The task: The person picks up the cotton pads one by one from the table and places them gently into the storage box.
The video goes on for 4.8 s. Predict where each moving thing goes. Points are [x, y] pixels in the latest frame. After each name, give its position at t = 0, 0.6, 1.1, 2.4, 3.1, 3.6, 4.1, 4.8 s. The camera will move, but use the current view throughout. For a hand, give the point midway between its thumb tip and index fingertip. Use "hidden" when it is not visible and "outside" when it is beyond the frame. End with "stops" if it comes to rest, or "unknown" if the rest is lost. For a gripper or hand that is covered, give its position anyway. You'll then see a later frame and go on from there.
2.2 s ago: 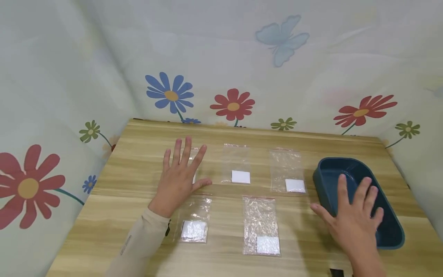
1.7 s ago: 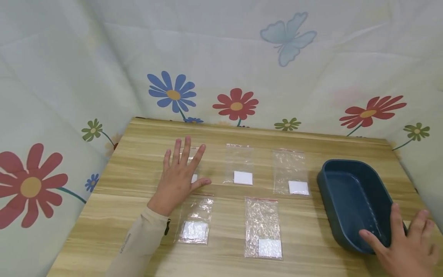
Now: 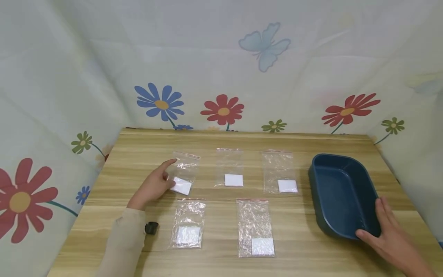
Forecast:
clear zip bag with white cotton pad: [183, 174] [185, 169] [206, 167] [280, 169] [320, 167] [355, 178] [350, 185] [342, 191]
left hand: [172, 170] [175, 163] [195, 155] [267, 157] [305, 153] [337, 165] [335, 176] [306, 196]

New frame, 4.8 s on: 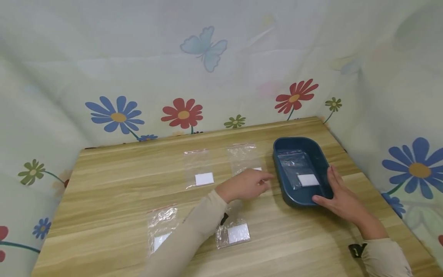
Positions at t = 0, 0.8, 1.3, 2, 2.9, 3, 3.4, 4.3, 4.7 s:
clear zip bag with white cotton pad: [162, 229] [162, 229] [159, 215] [158, 194] [165, 178] [167, 176] [169, 161] [185, 158] [203, 157]
left hand: [266, 179] [155, 208] [152, 201] [156, 187] [159, 173] [160, 170] [164, 161] [183, 157] [200, 152]

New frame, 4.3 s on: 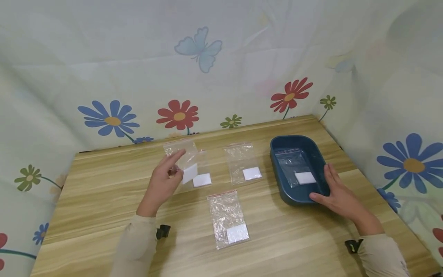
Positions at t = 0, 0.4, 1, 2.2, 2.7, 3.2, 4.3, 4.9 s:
clear zip bag with white cotton pad: [183, 160] [201, 159] [239, 158] [299, 164] [297, 166] stops
left hand: [180, 159] [198, 154] [234, 150] [292, 156] [299, 162] [300, 164] [239, 157] [182, 169]

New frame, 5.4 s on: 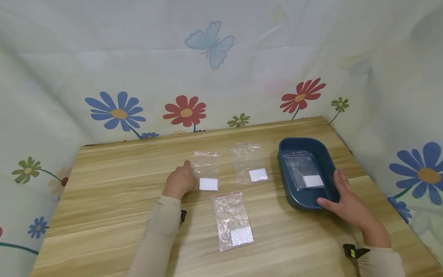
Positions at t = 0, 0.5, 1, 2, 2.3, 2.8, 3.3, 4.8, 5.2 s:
clear zip bag with white cotton pad: [206, 171] [207, 169] [207, 166] [286, 154] [303, 144] [310, 157] [314, 164] [305, 168] [305, 168]
left hand: [187, 170] [193, 163] [199, 166] [276, 146] [293, 143] [300, 146] [303, 152] [302, 175] [246, 191]

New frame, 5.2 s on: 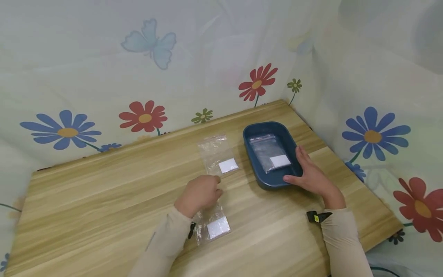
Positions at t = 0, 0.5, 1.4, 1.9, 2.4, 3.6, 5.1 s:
crinkled clear zip bag with white cotton pad: [210, 218] [210, 218] [210, 179] [193, 158] [194, 145] [210, 137] [275, 146]
left hand: [216, 185] [192, 197] [193, 167] [188, 158] [189, 142] [209, 138] [267, 144]

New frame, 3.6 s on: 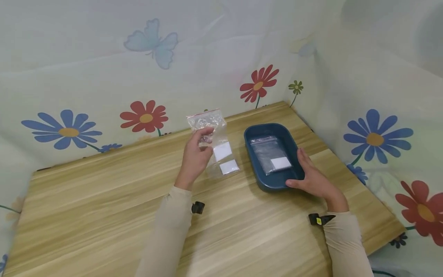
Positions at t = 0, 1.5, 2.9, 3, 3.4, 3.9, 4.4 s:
crinkled clear zip bag with white cotton pad: [211, 138] [276, 147] [270, 155] [270, 155] [270, 155] [270, 155] hidden
clear zip bag with white cotton pad: [221, 161] [221, 161] [221, 161] [221, 161] [223, 157] [239, 132] hidden
left hand: [209, 139] [268, 145] [208, 156] [210, 158] [213, 156] [229, 134] unknown

